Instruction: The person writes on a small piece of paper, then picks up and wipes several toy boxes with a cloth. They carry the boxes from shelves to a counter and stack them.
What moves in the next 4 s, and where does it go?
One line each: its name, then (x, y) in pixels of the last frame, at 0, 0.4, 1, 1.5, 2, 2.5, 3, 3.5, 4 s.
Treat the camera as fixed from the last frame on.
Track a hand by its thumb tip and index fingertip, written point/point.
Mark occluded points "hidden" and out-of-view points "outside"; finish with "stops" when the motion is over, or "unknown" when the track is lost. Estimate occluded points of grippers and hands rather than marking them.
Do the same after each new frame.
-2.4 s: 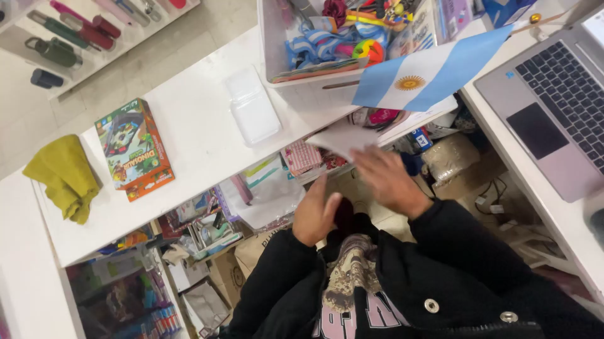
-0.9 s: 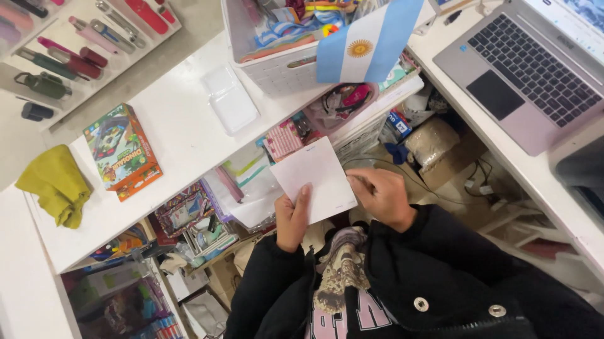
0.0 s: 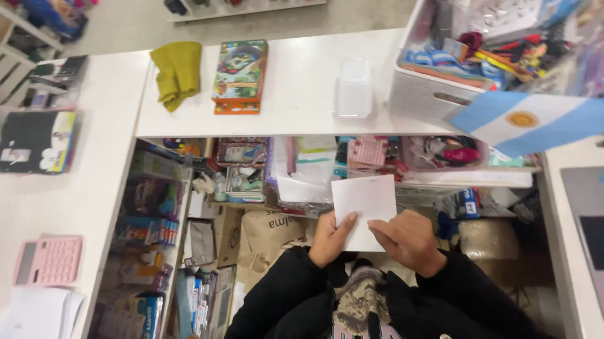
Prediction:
small white label sheet: (364, 211) (318, 215) (229, 205) (239, 174) (250, 137) (196, 146) (190, 156) (201, 130) (194, 120)
orange BIC box holding pens and scissors: (185, 147) (185, 147) (185, 147) (185, 147) (184, 148) (183, 149) (182, 150) (204, 159) (212, 165)
left hand: (353, 215)/(363, 215) (306, 220)/(317, 221) (223, 208)/(236, 208) (208, 166)/(203, 156) (195, 150)/(181, 138) (185, 149)/(149, 135) (185, 147)/(155, 139) (198, 160)/(187, 154) (198, 161)/(188, 153)
right hand: (372, 228)/(373, 222) (335, 220)/(337, 219) (230, 190)/(240, 166) (252, 169)/(264, 152) (259, 138)/(261, 134) (206, 150)/(206, 147) (199, 159)/(200, 156) (208, 135)/(211, 129) (180, 156)/(180, 152)

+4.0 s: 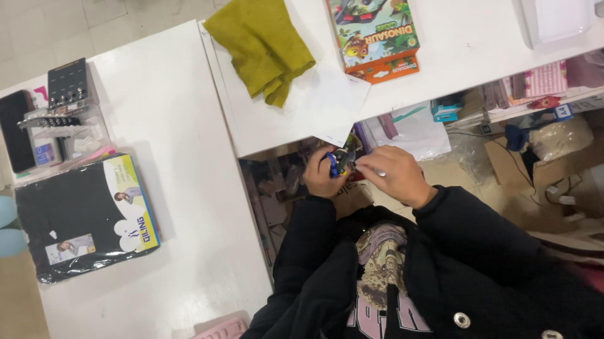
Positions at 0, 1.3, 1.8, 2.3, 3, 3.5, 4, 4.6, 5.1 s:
small white label sheet: (332, 107) (332, 107) (332, 107) (342, 97) (411, 96) (533, 181) outside outside outside
gray pen: (368, 169) (413, 168) (405, 106) hidden hidden hidden outside outside outside
orange BIC box holding pens and scissors: (343, 160) (340, 160) (376, 166) (329, 148) (314, 85) (314, 85) hidden hidden hidden
left hand: (341, 162)/(332, 156) (344, 160)/(334, 153) (374, 179)/(370, 162) (332, 163)/(315, 155) (363, 144)/(313, 131) (543, 190)/(537, 189) outside outside outside
right hand: (362, 163)/(364, 158) (451, 138)/(444, 140) (402, 116)/(400, 100) (374, 120)/(365, 113) (453, 117)/(450, 103) outside outside outside outside

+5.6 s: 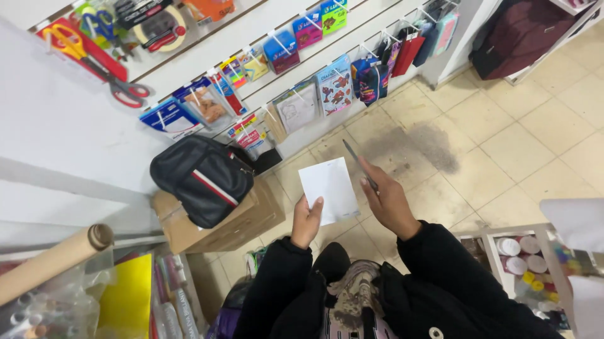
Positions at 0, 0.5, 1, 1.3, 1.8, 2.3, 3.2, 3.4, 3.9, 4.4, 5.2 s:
small white label sheet: (328, 191) (394, 41) outside outside outside outside outside hidden hidden hidden hidden
gray pen: (361, 167) (418, 51) (584, 4) outside outside outside outside hidden hidden hidden hidden
left hand: (321, 196)/(323, 187) (381, 50)/(388, 54) outside/(528, 6) outside outside outside unknown
right hand: (364, 178)/(363, 154) (405, 53)/(413, 51) outside outside outside outside outside unknown

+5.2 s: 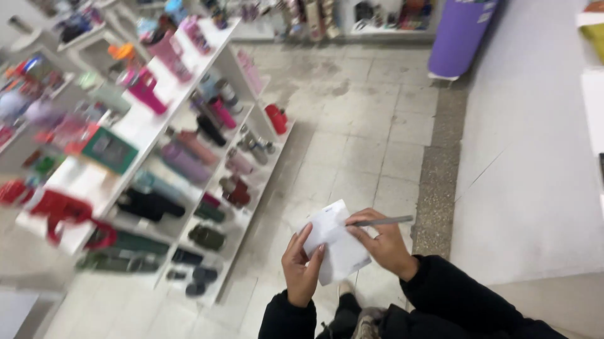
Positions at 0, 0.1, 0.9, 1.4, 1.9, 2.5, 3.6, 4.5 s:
small white label sheet: (334, 242) (336, 196) (409, 21) outside outside outside outside outside
gray pen: (379, 221) (372, 189) (442, 11) outside outside outside outside outside
left hand: (324, 243)/(314, 220) (327, 203)/(319, 181) (401, 26)/(403, 14) outside outside outside outside outside
right hand: (352, 224)/(350, 218) (346, 196)/(347, 188) (421, 11)/(423, 14) outside outside outside outside outside

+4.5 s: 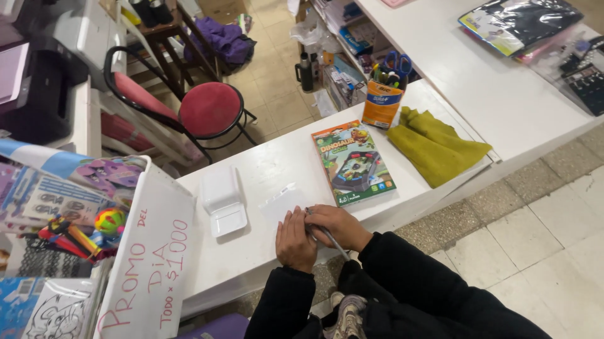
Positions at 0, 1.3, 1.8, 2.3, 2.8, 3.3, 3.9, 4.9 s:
small white label sheet: (285, 211) (291, 211) (298, 208) (291, 204) (282, 211) (282, 218) (280, 215) (285, 210)
gray pen: (329, 235) (329, 234) (337, 228) (329, 230) (328, 190) (309, 186) (306, 198) (308, 199)
left hand: (307, 226)/(304, 211) (306, 228)/(304, 214) (309, 220)/(308, 212) (311, 216)/(306, 203) (309, 228)/(293, 212) (282, 230)/(283, 216) (277, 225)/(280, 214) (282, 220)/(279, 215)
right hand: (313, 230)/(307, 221) (317, 232)/(309, 221) (322, 218)/(319, 208) (311, 231)/(301, 210) (300, 199)/(299, 199) (287, 198)/(289, 195) stops

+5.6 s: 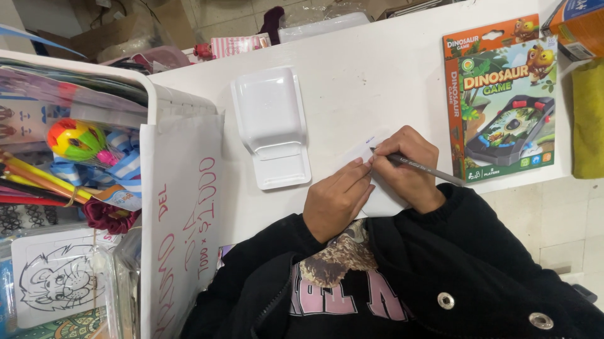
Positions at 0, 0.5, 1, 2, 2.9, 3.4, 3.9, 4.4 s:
small white label sheet: (374, 174) (376, 175) (377, 173) (384, 193) stops
gray pen: (417, 167) (419, 164) (421, 164) (420, 150) (417, 146) stops
right hand: (376, 151)/(382, 151) (377, 152)/(382, 152) (377, 152)/(383, 152) (381, 149)/(387, 148) (381, 147)/(382, 145) (380, 145)/(383, 145) (380, 145)/(385, 144) (384, 141)/(388, 142)

